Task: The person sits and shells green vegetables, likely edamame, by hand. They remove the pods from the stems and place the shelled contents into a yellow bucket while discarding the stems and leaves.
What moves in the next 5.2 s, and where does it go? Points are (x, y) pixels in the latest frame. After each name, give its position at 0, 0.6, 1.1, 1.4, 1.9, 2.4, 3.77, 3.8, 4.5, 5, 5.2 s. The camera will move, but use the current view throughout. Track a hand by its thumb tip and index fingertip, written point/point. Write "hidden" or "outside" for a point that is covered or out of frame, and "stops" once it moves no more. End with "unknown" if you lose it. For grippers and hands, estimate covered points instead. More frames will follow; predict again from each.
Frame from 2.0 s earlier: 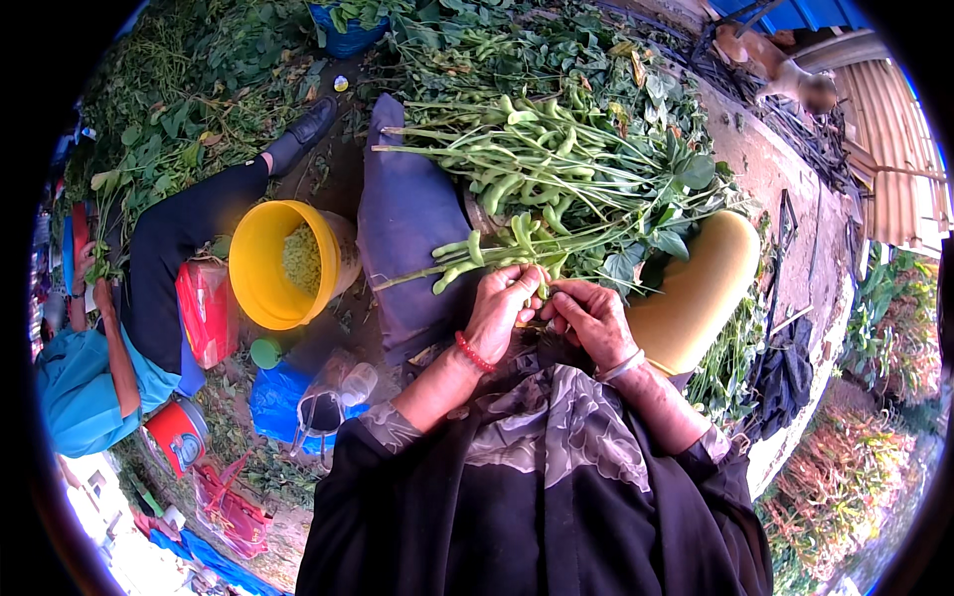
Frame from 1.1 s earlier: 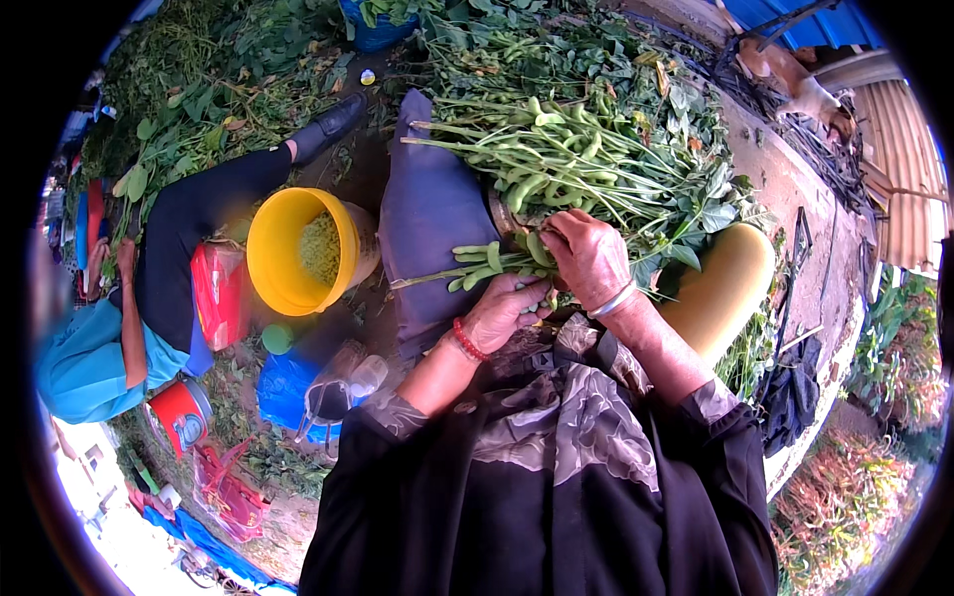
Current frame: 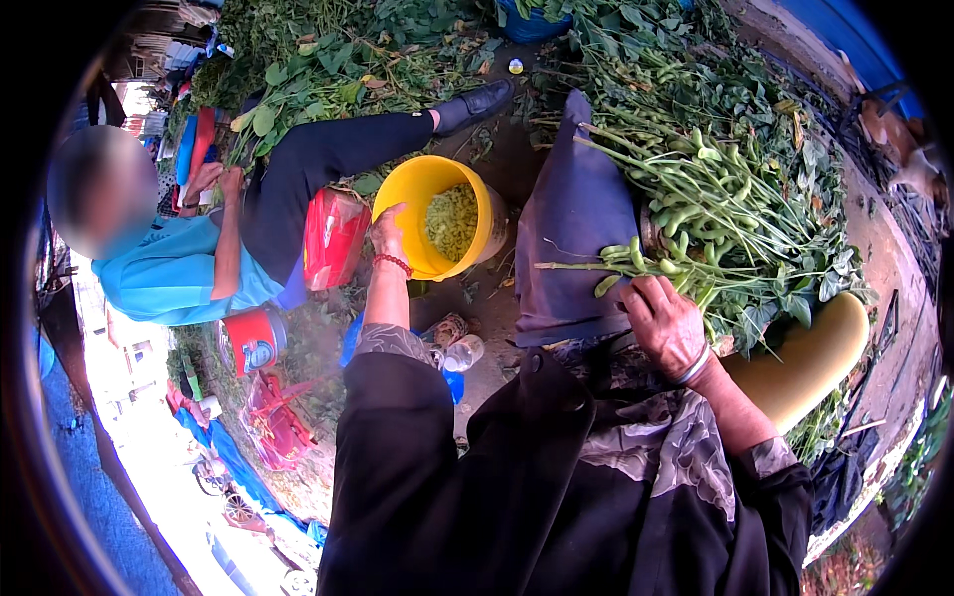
edamame stalk with pods: (663, 270) (670, 284) (671, 279) (672, 280) (668, 277) (648, 274) (667, 290) (667, 289) (642, 305) (671, 293) (682, 266)
left hand: (386, 205)/(400, 202) (642, 291)/(658, 300) (648, 289)/(653, 299) (646, 293)/(650, 307) (642, 293)/(652, 301) (637, 307)/(650, 303) (640, 305)/(647, 313) (639, 307)/(646, 313) (643, 325)/(644, 320) (593, 318)/(611, 314) (438, 227)/(449, 212)
right hand: (636, 311)/(629, 292) (664, 310)/(669, 313) (666, 332)/(662, 318) (663, 325)/(651, 327) (663, 310)/(663, 315) (651, 282)/(658, 273) (665, 319)/(664, 320) (662, 308)/(665, 308) (610, 287)/(613, 281) (697, 252)/(698, 238) (729, 300)/(738, 276)

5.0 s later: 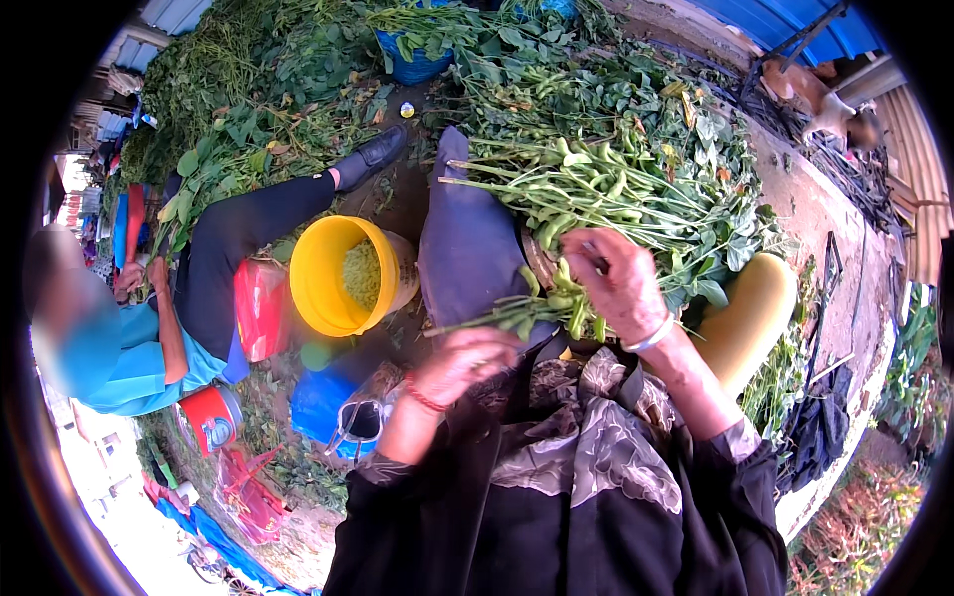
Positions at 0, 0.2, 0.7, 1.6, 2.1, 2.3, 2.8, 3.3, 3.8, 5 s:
edamame stalk with pods: (559, 304) (569, 275) (604, 241) hidden hidden hidden hidden hidden hidden hidden
leafy edamame stalk with pods: hidden hidden hidden (601, 174) (615, 155) (655, 135) (866, 162) hidden (563, 268) (569, 265)
small metal blade: hidden hidden (659, 286) hidden hidden hidden hidden hidden (588, 255) hidden
left hand: (495, 343)/(514, 335) (342, 284)/(351, 267) (421, 243)/(421, 226) (520, 241)/(518, 237) (528, 230)/(524, 228) (526, 230)/(522, 228) (650, 260)/(666, 224) (644, 239)/(657, 202) (515, 329)/(517, 320) (532, 308)/(538, 306)
right hand: (578, 258)/(577, 244) (626, 295)/(630, 270) (679, 271)/(685, 254) (798, 267)/(797, 263) (632, 159)/(643, 159) (688, 168)/(694, 142) (869, 193)/(879, 175) unknown

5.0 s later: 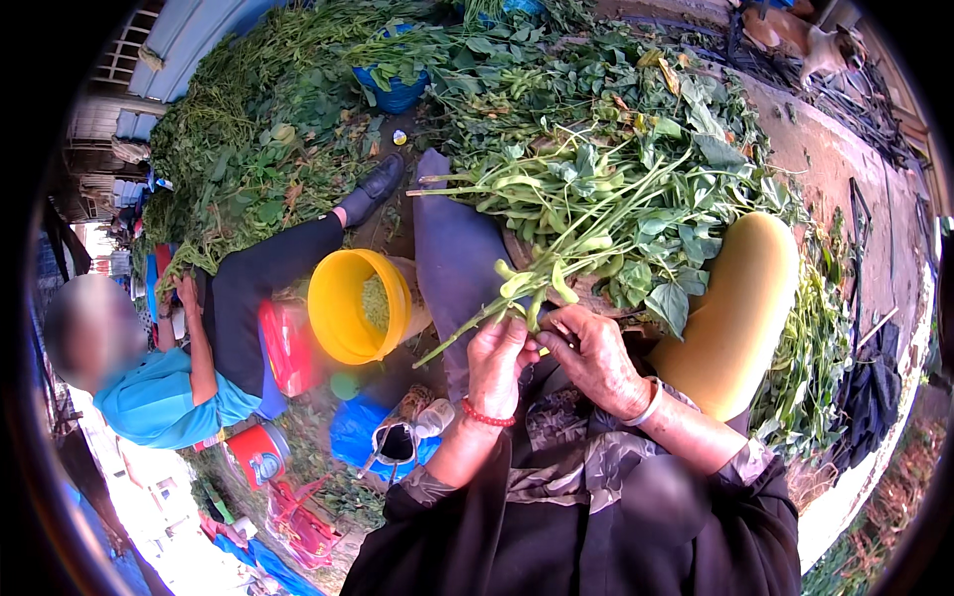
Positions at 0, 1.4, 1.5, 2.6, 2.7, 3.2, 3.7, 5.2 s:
left hand: (518, 314)/(528, 311) (517, 327)/(529, 325) (506, 324)/(525, 322) (555, 300)/(567, 300) (558, 299)/(567, 299) (560, 301)/(568, 303) (551, 300)/(566, 303) (571, 303)/(572, 301)
right hand: (547, 341)/(549, 323) (551, 339)/(544, 356) (552, 337)/(552, 357) (583, 323)/(583, 321) (585, 333)/(581, 315) (585, 326)/(568, 328) (583, 322)/(581, 332) (589, 311)/(572, 316)

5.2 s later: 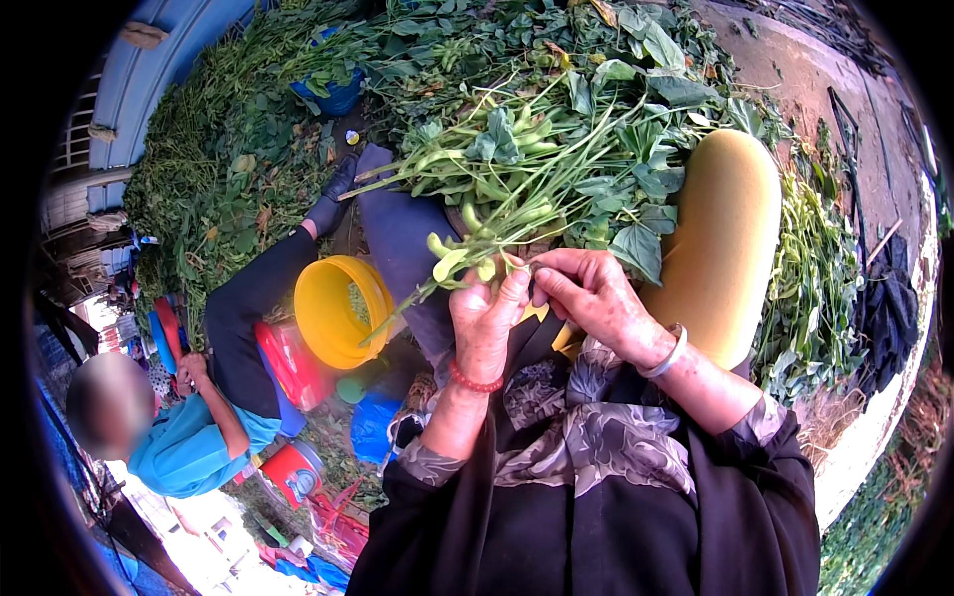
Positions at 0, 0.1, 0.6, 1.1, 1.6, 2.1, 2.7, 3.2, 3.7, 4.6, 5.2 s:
leafy edamame stalk with pods: (501, 231) (504, 231) (506, 223) (512, 220) (512, 219) (517, 227) (522, 229) (522, 230) (521, 234) (515, 238) (521, 231)
small metal blade: hidden hidden (545, 236) hidden hidden hidden (569, 242) (614, 241) hidden hidden (576, 229)
left hand: (521, 271)/(524, 268) (515, 273)/(519, 262) (490, 273)/(507, 252) (533, 237)/(548, 241) (530, 236)/(544, 242) (540, 246)/(554, 257) (527, 267)/(545, 254) (570, 276)/(577, 258) (564, 247)/(574, 256) (555, 302)/(566, 288) (540, 283)/(557, 283)
right hand: (539, 276)/(525, 284) (543, 271)/(529, 283) (537, 243)/(542, 250) (566, 266)/(566, 254) (569, 279)/(556, 265) (570, 276)/(555, 273) (559, 251)/(552, 263) (594, 251)/(591, 261) (594, 282)/(589, 263) (580, 289)/(587, 290) (558, 240)/(565, 240)

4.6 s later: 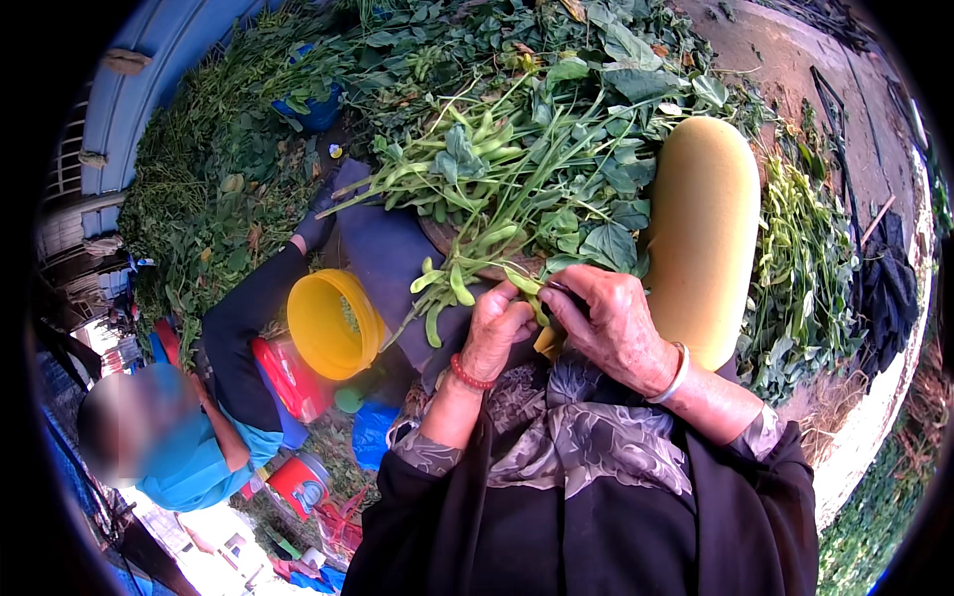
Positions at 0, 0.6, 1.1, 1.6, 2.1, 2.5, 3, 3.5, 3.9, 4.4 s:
small metal blade: hidden (551, 229) hidden hidden hidden hidden hidden hidden hidden (522, 273)
left hand: (534, 303)/(544, 288) (514, 286)/(532, 284) (533, 238)/(553, 242) (539, 235)/(554, 239) (527, 243)/(546, 252) (531, 260)/(545, 268) (516, 275)/(530, 256) (499, 273)/(518, 258) (513, 279)/(527, 285) (499, 276)/(516, 269)
right hand: (553, 289)/(562, 290) (533, 241)/(541, 240) (554, 264)/(561, 259) (570, 277)/(563, 258) (566, 273)/(551, 274) (557, 281)/(542, 289) (559, 259)/(556, 244) (535, 259)/(528, 237) (553, 254)/(555, 241) (527, 271)/(517, 253)

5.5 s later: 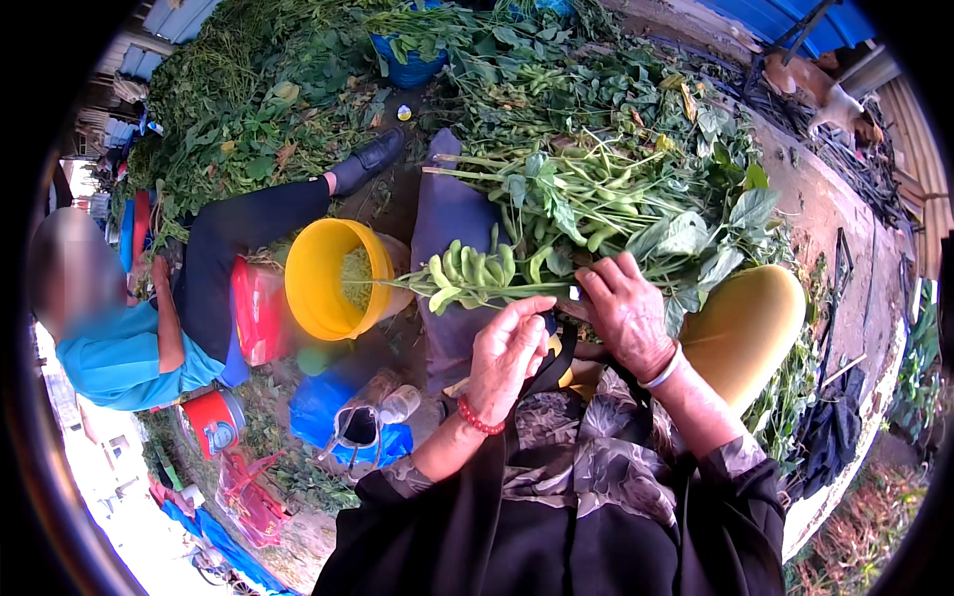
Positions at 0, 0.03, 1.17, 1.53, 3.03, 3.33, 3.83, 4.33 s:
leafy edamame stalk with pods: (552, 285) (549, 291) (544, 316) (544, 315) (539, 315) (537, 316) (538, 312) (527, 306)
small metal blade: (574, 294) (573, 313) hidden hidden hidden hidden hidden hidden
left hand: (540, 319)/(552, 306) (543, 318)/(554, 305) (554, 333)/(559, 334) (552, 330)/(559, 338) (539, 321)/(552, 328) (546, 324)/(553, 330) (542, 323)/(553, 334) (539, 324)/(550, 321)
right hand: (591, 299)/(586, 278) (589, 311)/(583, 289) (578, 361)/(573, 341) (577, 348)/(563, 349) (558, 349)/(566, 337) (571, 359)/(566, 343) (567, 344)/(555, 355) (541, 313)/(557, 316)

